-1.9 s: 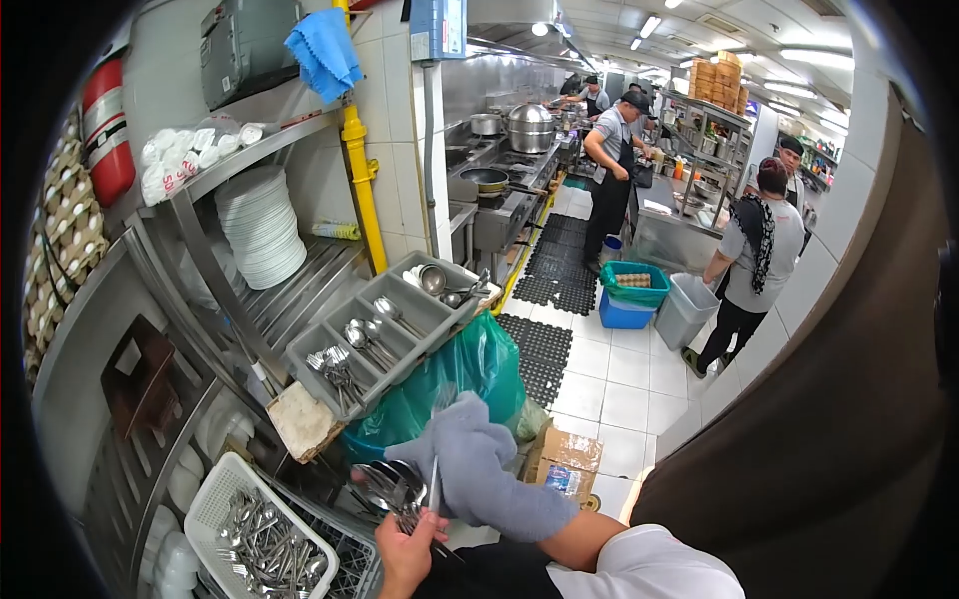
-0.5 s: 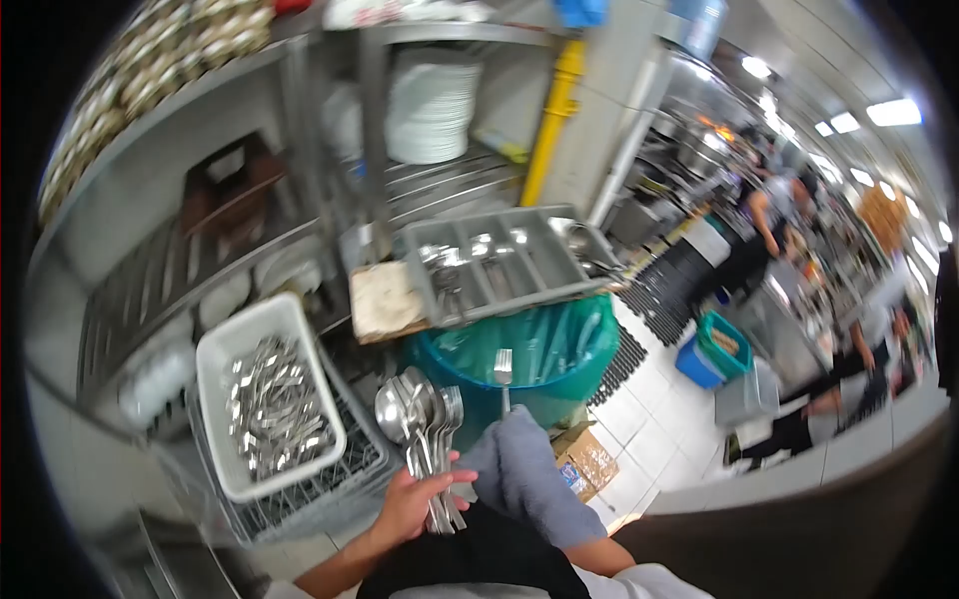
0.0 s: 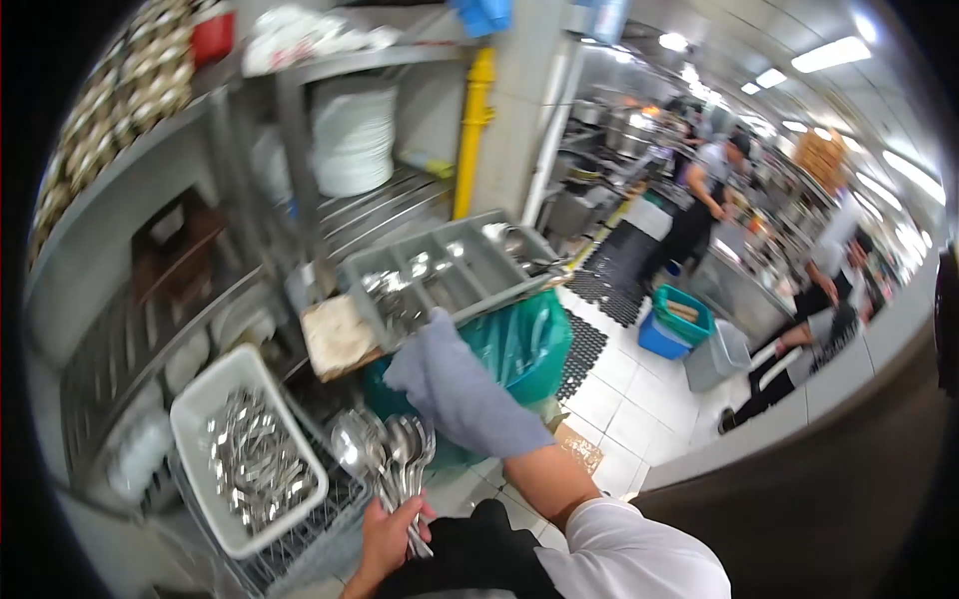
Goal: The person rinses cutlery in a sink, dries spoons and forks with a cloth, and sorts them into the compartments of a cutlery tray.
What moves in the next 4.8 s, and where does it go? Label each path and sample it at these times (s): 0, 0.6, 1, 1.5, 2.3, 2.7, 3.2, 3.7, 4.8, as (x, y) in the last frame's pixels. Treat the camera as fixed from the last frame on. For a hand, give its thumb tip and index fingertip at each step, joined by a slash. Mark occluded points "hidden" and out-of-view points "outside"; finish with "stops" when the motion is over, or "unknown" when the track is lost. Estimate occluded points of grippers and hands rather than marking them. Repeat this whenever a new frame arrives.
grey-blue drying cloth: (457, 389) (496, 464) (511, 453) (549, 419) (511, 444) (516, 428) (476, 481) (439, 419) (448, 452)
bunch of spoons and forks: (387, 464) (391, 428) (408, 430) (385, 445) (418, 455) (399, 465) (376, 444) (375, 474) (359, 452)
steel fork: hidden hidden (455, 462) (445, 440) (469, 475) (466, 447) (454, 366) (379, 351) hidden
left hand: (416, 497)/(420, 489) (428, 460)/(430, 457) (442, 470)/(444, 471) (417, 485)/(418, 487) (455, 497)/(452, 492) (448, 497)/(447, 497) (422, 472)/(427, 478) (409, 504)/(418, 501) (402, 475)/(406, 474)
right hand: (423, 374)/(426, 372) (444, 444)/(456, 417) (480, 411)/(485, 404) (516, 396)/(529, 378) (478, 392)/(481, 383) (491, 363)/(481, 378) (414, 432)/(433, 416) (407, 360)/(403, 390) (405, 446)/(409, 422)

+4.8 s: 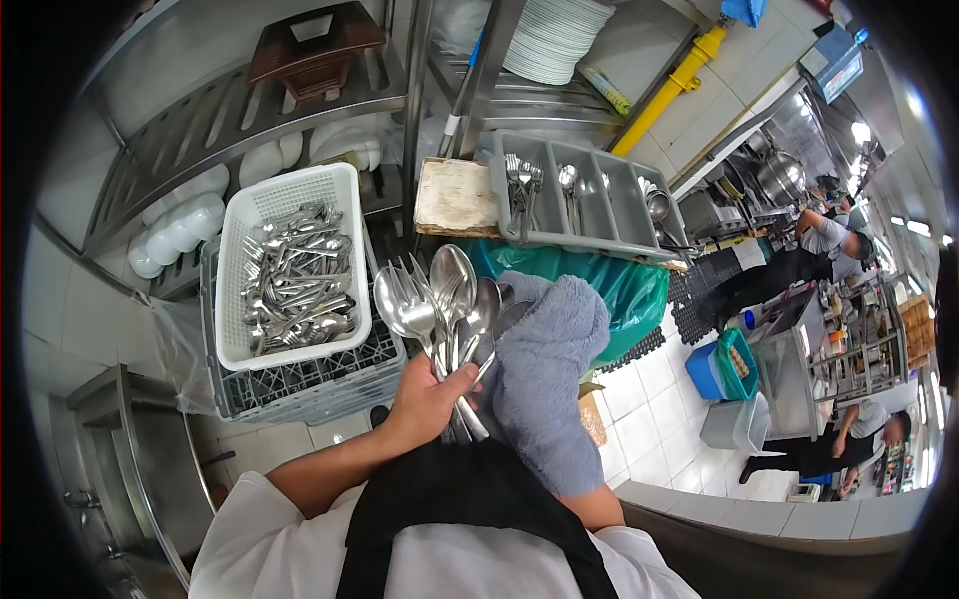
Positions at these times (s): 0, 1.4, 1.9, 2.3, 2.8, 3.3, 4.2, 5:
grey-blue drying cloth: (547, 367) (563, 344) (545, 378) (541, 390) (585, 362) (537, 365) (571, 343) (563, 346)
bunch of spoons and forks: (439, 319) (472, 339) (450, 337) (424, 313) (430, 334) (429, 308) (432, 319) (481, 339)
steel spoon: (489, 359) (522, 354) (551, 273) (572, 267) (595, 249) hidden hidden hidden
steel spoon: hidden hidden hidden hidden hidden hidden (495, 327) (547, 301)
steel spoon: hidden hidden hidden hidden hidden (482, 314) (473, 321) (526, 366)
left hand: (473, 366)/(474, 366) (494, 394)/(494, 396) (481, 379)/(480, 382) (462, 354)/(461, 350) (450, 379)/(454, 371) (468, 357)/(468, 356) (464, 363)/(464, 365) (497, 396)/(495, 395)
right hand: (504, 337)/(526, 315) (587, 254)/(556, 253) (535, 301)/(534, 290) (532, 321)/(533, 321) (591, 303)/(572, 319) (500, 331)/(511, 312) (553, 284)/(565, 286) (560, 265)/(576, 252)

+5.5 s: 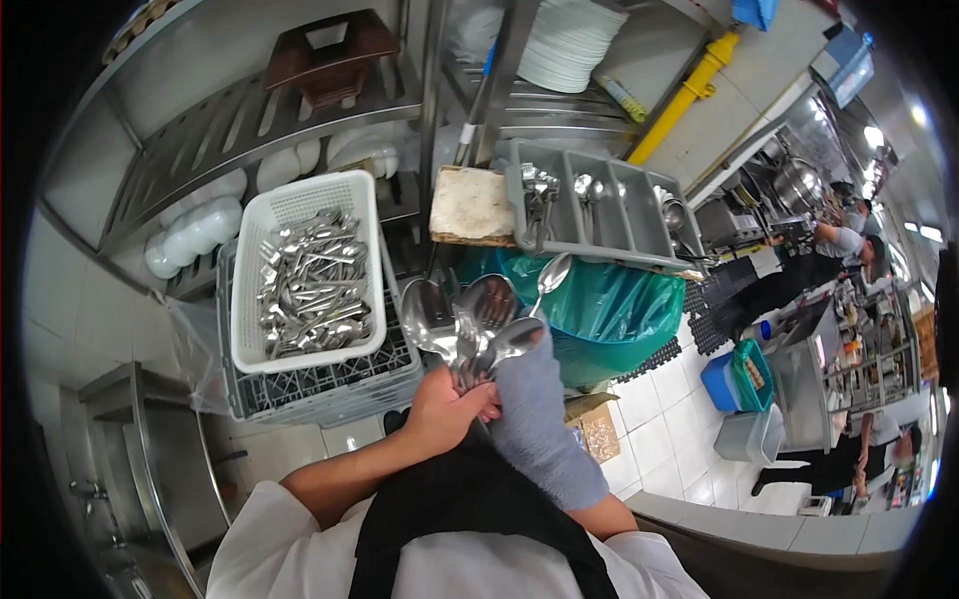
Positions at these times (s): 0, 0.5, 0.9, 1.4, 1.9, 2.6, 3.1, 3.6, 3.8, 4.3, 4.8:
grey-blue drying cloth: (536, 419) (602, 330) (547, 376) (578, 388) (589, 407) (590, 374) (536, 405) (597, 317) (570, 359) (604, 337) (566, 397)
bunch of spoons and forks: (462, 329) (450, 349) (433, 321) (472, 325) (473, 325) (497, 354) (448, 324) (456, 360) (456, 357) (460, 350) (486, 337)
steel spoon: (547, 285) (607, 224) hidden hidden hidden hidden hidden hidden hidden hidden hidden
steel spoon: (509, 344) (499, 353) (502, 328) (511, 373) (539, 342) (563, 369) (592, 299) (578, 213) hidden hidden hidden
steel fork: hidden hidden hidden hidden hidden hidden hidden hidden (504, 368) (517, 368) (520, 353)
large steel serving spoon: hidden hidden hidden hidden hidden hidden hidden (480, 348) (484, 343) (491, 328) (517, 319)
left hand: (494, 383)/(495, 392) (476, 394)/(481, 389) (472, 368)/(474, 369) (497, 383)/(495, 380) (496, 380)/(495, 377) (515, 413)/(516, 418) (483, 381)/(478, 389) (472, 409)/(483, 425) (468, 410)/(486, 422) (481, 409)/(492, 406) (506, 396)/(504, 397)
right hand: (497, 373)/(505, 346) (579, 283)/(583, 285) (513, 345)/(515, 322) (554, 360)/(568, 346) (560, 362)/(579, 348) (546, 331)/(564, 325) (494, 373)/(504, 367) (556, 272)/(564, 279) (544, 304)/(548, 301) (580, 316)/(584, 293) (523, 365)/(529, 341)

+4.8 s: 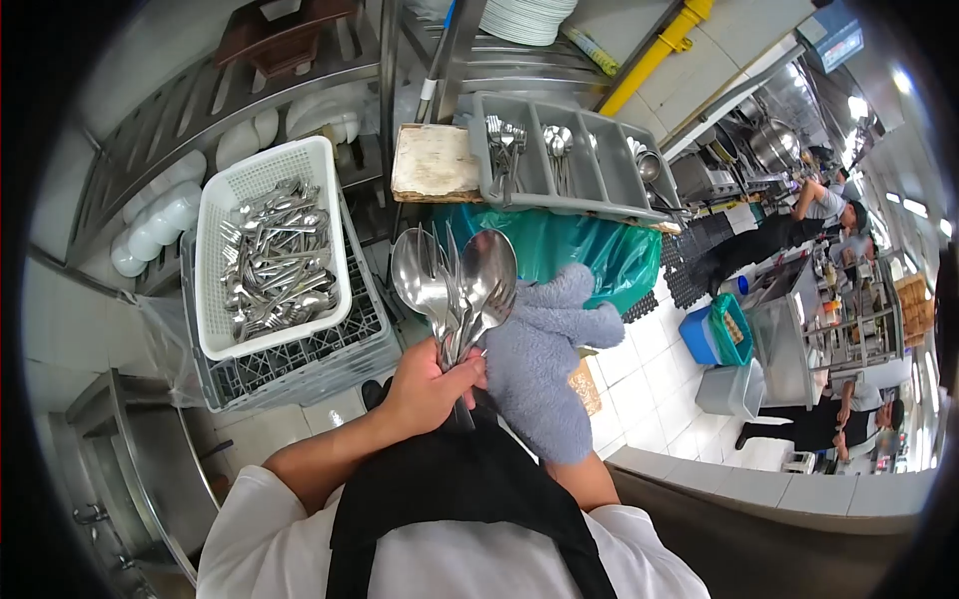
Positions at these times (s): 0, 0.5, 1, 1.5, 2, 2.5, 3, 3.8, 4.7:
grey-blue drying cloth: (542, 356) (568, 318) (538, 334) (507, 357) (515, 306) (492, 350) (524, 320) (491, 361) (498, 351)
bunch of spoons and forks: (453, 297) (414, 298) (443, 305) (408, 288) (404, 306) (383, 298) (412, 295) (394, 287) (408, 279)
steel fork: (490, 311) (473, 320) (485, 344) (521, 229) (500, 191) hidden hidden hidden hidden
steel fork: hidden hidden hidden hidden hidden (451, 311) (445, 337) (447, 298) (501, 212)
large steel serving spoon: (485, 276) (445, 280) (473, 296) (437, 268) (433, 285) (413, 273) (449, 279) (427, 263) (440, 254)
left hand: (478, 359)/(476, 360) (443, 361)/(439, 362) (466, 366)/(469, 370) (449, 346)/(450, 355) (432, 351)/(446, 361) (427, 343)/(437, 354) (437, 354)/(435, 359) (429, 337)/(432, 343) (442, 335)/(446, 333)
right hand: (494, 325)/(499, 298) (532, 275)/(529, 270) (485, 292)/(515, 253) (465, 291)/(474, 274) (490, 271)/(499, 259) (447, 341)/(436, 327) (494, 279)/(516, 244) (437, 340)/(437, 319) (446, 298)/(463, 279)

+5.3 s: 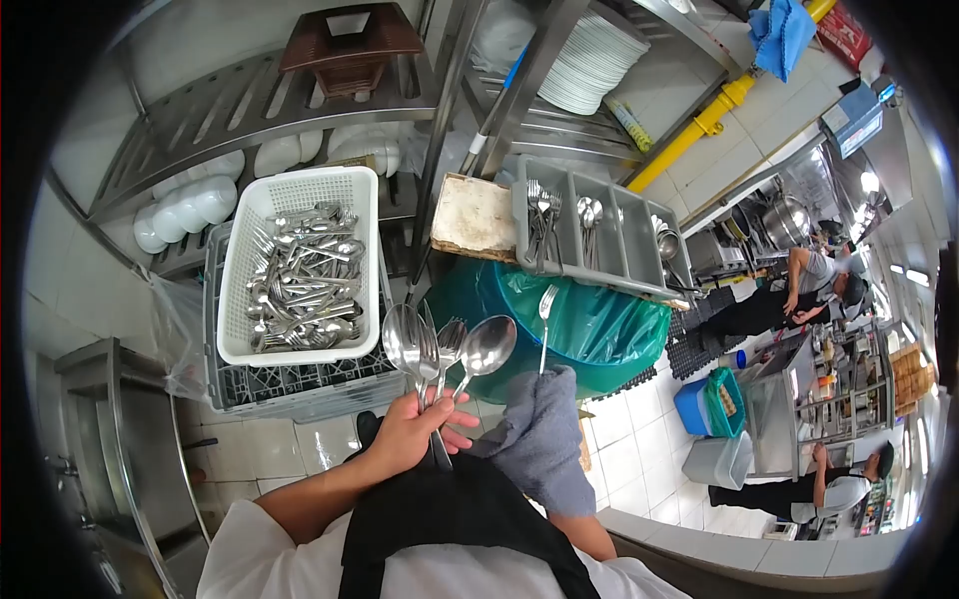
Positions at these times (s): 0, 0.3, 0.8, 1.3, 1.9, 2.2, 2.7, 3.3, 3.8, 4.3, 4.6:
grey-blue drying cloth: (539, 437) (575, 348) (513, 412) (556, 378) (540, 375) (554, 387) (532, 418) (555, 377) (548, 381) (508, 420) (582, 421)
bunch of spoons and forks: (430, 359) (426, 355) (438, 343) (425, 334) (435, 343) (401, 328) (441, 338) (436, 340) (466, 357) (450, 340) (457, 357)
steel fork: (545, 319) (560, 252) hidden hidden hidden hidden hidden hidden hidden hidden hidden
large steel serving spoon: (482, 353) (490, 353) (507, 334) (467, 366) (485, 360) (466, 333) (508, 344) (503, 347) (543, 327) (539, 275) (633, 310)
left hand: (449, 392)/(462, 396) (454, 396)/(461, 402) (464, 394)/(464, 397) (410, 393)/(405, 394) (439, 404)/(436, 405) (419, 384)/(419, 387) (459, 394)/(462, 398) (444, 397)/(446, 399) (468, 409)/(469, 409) (469, 392)/(469, 396) (474, 401)/(481, 403)
right hand: (496, 418)/(528, 394) (536, 337)/(552, 312) (452, 406)/(464, 400) (505, 364)/(500, 341) (513, 351)/(532, 323) (524, 357)/(538, 343) (493, 388)/(491, 353) (507, 357)/(532, 302) (483, 372)/(513, 324) (469, 398)/(478, 383) (540, 406)/(556, 395)

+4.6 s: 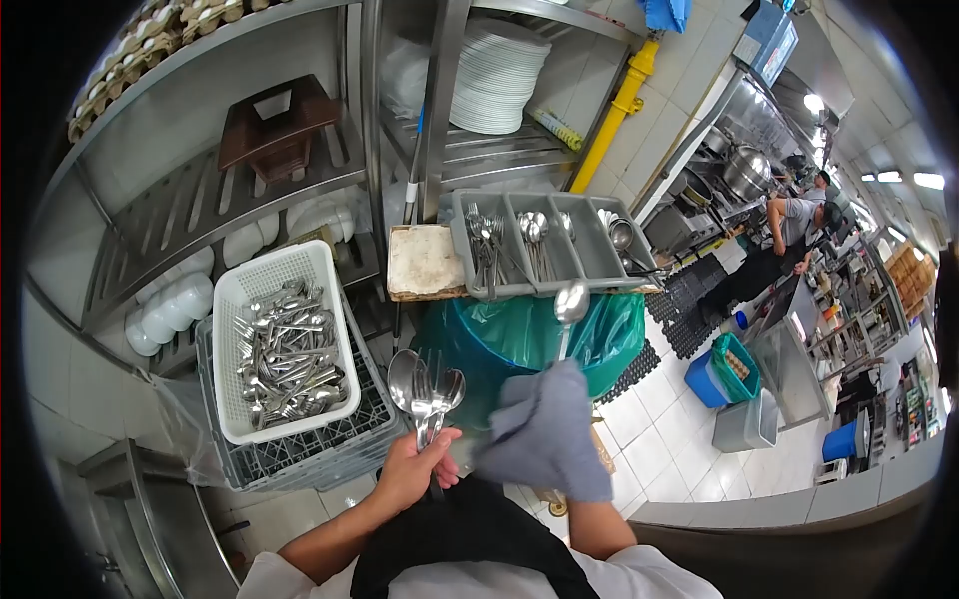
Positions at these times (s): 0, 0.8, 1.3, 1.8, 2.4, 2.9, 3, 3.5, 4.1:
grey-blue drying cloth: (545, 431) (501, 424) (499, 410) (473, 421) (489, 433) (530, 446) (544, 433) (503, 408) (488, 405)
bunch of spoons and forks: (424, 397) (407, 374) (421, 382) (417, 383) (405, 381) (389, 400) (387, 400) (382, 388) (413, 385)
small steel spoon: (447, 395) (465, 384) (447, 412) (453, 368) (486, 320) (539, 334) (548, 323) hidden hidden
steel fork: hidden (432, 379) hidden hidden hidden (427, 407) (427, 408) (431, 394) (440, 428)
left hand: (447, 434)/(458, 434) (439, 417)/(443, 421) (437, 431)/(437, 434) (434, 434)/(437, 435) (434, 428)/(436, 433) (419, 437)/(435, 441) (418, 438)/(435, 438) (424, 428)/(430, 434) (435, 438)/(436, 444)
right hand: (500, 426)/(513, 412) (467, 436)/(480, 403) (464, 399)/(472, 378) (427, 412)/(441, 375) (445, 387)/(460, 360) (481, 424)/(497, 400) (501, 405)/(517, 382) (461, 390)/(473, 389) (466, 404)/(470, 392)

